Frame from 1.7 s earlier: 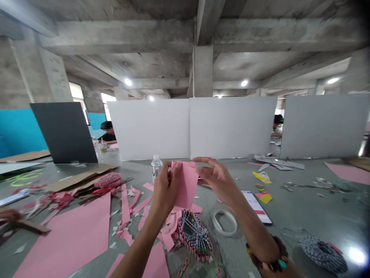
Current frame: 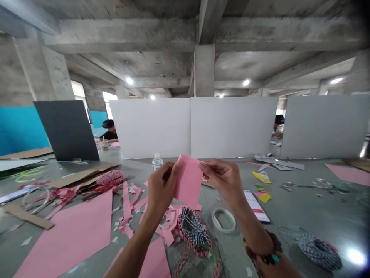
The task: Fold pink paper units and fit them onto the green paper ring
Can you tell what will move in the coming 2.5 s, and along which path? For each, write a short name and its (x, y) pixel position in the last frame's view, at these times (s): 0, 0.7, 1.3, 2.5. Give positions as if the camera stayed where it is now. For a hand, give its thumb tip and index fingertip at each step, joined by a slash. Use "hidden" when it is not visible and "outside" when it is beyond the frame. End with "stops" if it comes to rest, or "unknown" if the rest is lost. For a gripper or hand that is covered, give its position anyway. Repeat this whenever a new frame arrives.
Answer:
pink paper piece: (188, 181) (188, 182) (193, 189) (190, 190)
left hand: (181, 163)/(181, 173) (181, 163)/(183, 169) (188, 172)/(190, 173) (185, 177)/(187, 178)
right hand: (200, 165)/(199, 168) (199, 167)/(199, 173) (198, 171)/(193, 169) (193, 175)/(188, 172)

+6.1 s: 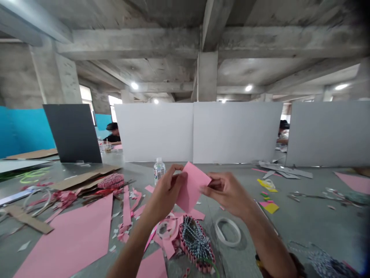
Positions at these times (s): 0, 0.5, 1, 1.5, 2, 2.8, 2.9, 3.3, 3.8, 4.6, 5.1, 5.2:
pink paper piece: (192, 186) (192, 181) (190, 180) (191, 181) (190, 192) (189, 189) (189, 189) (191, 186) (195, 190) (194, 201) stops
left hand: (185, 174)/(188, 171) (191, 191)/(191, 165) (189, 188)/(188, 165) (189, 188)/(188, 165) (186, 179)/(182, 193) (178, 179)/(173, 192) (178, 179)/(173, 191) (171, 174)/(172, 173) (182, 182)/(188, 180) (194, 185)/(197, 184) (189, 182)/(191, 183) (187, 182)/(189, 185)
right hand: (197, 189)/(192, 183) (199, 184)/(195, 184) (199, 177)/(193, 177) (205, 177)/(197, 180) (208, 173)/(207, 180) (201, 179)/(200, 180) (202, 179)/(201, 181) (204, 177)/(203, 178) (199, 181)/(197, 182) (196, 182)/(192, 181) (197, 184)/(193, 185) (197, 186)/(191, 186)

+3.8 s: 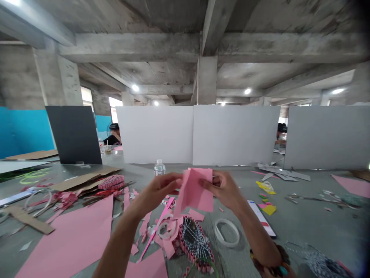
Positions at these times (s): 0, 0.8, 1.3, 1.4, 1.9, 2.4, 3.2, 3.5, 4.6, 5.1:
pink paper piece: (195, 190) (195, 201) (192, 201) (192, 201) (193, 204) (198, 192) (190, 201) (189, 185) (194, 196) (196, 206)
left hand: (183, 182)/(189, 180) (194, 186)/(198, 185) (189, 182)/(192, 183) (188, 183)/(190, 185) (187, 187)/(190, 189) (181, 185)/(183, 188) (184, 183)/(189, 184) (186, 183)/(188, 173) (190, 182)/(193, 173) (191, 184)/(193, 187)
right hand: (199, 182)/(197, 183) (196, 182)/(193, 181) (198, 185)/(194, 186) (197, 186)/(192, 187) (195, 185)/(190, 185) (201, 180)/(200, 184) (197, 185)/(193, 181) (198, 190)/(195, 174) (197, 182)/(193, 181) (196, 182)/(191, 186)

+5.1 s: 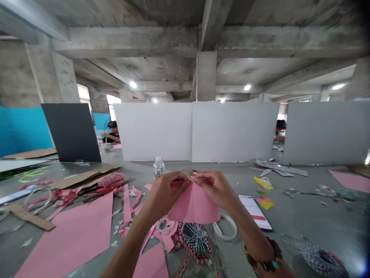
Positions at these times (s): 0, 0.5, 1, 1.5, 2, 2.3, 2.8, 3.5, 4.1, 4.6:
pink paper piece: (193, 202) (195, 205) (195, 193) (193, 187) (191, 185) (191, 184) (193, 180) (193, 179) (150, 167) (181, 182)
pink paper piece: hidden hidden hidden hidden hidden hidden hidden hidden (219, 171) (203, 205)
left hand: (189, 181)/(190, 184) (187, 180)/(187, 183) (186, 178)/(178, 187) (184, 174)/(180, 180) (183, 173)/(179, 179) (183, 172)/(179, 167) (182, 167)/(177, 182) (182, 167)/(174, 183) (150, 158)/(143, 173) (183, 171)/(177, 181)
right hand: (194, 178)/(189, 182) (194, 180)/(193, 180) (201, 170)/(203, 176) (201, 168)/(214, 182) (203, 166)/(215, 183) (203, 166)/(213, 182) (207, 164)/(217, 181) (206, 163)/(217, 181) (221, 158)/(227, 174) (194, 184)/(198, 191)

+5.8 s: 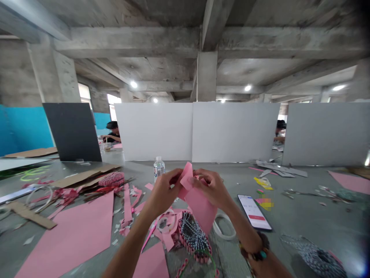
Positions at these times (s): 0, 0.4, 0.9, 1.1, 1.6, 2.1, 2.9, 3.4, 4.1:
pink paper piece: (185, 179) (184, 179) (186, 179) (185, 176) (188, 177) (183, 181) (189, 181) (192, 185) (194, 186)
pink paper piece: (203, 208) (208, 205) (214, 207) (211, 202) (211, 205) (213, 209) (216, 207) (219, 214) (222, 218)
left hand: (183, 182)/(190, 178) (186, 176)/(182, 165) (184, 179)/(188, 175) (194, 199)/(191, 178) (189, 182)/(185, 186) (188, 182)/(183, 186) (189, 180)/(186, 177) (191, 183)/(191, 184) (194, 188)/(192, 187)
right hand: (190, 180)/(188, 180) (195, 178)/(195, 159) (197, 181)/(195, 180) (197, 178)/(197, 178) (197, 181)/(198, 182) (195, 183)/(196, 179) (199, 182)/(199, 186) (196, 192)/(200, 196) (198, 193)/(207, 197)

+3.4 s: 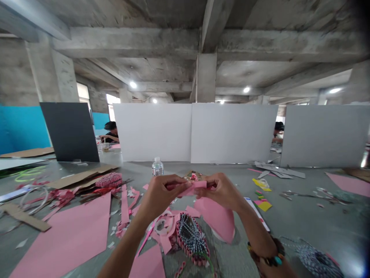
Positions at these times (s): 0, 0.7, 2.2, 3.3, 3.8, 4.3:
pink paper piece: (190, 187) (192, 187) (191, 186) (191, 192) (191, 191) (178, 181)
pink paper piece: (217, 216) (221, 220) (219, 221) (215, 226) (214, 222) (225, 213)
left hand: (189, 185)/(189, 185) (192, 190)/(190, 189) (180, 194)/(182, 191) (188, 196)/(189, 195) (192, 196)/(191, 195) (181, 188)/(178, 186)
right hand: (194, 194)/(198, 198) (196, 195)/(205, 199) (194, 190)/(197, 197) (197, 197)/(196, 201) (200, 196)/(209, 200) (206, 188)/(202, 184)

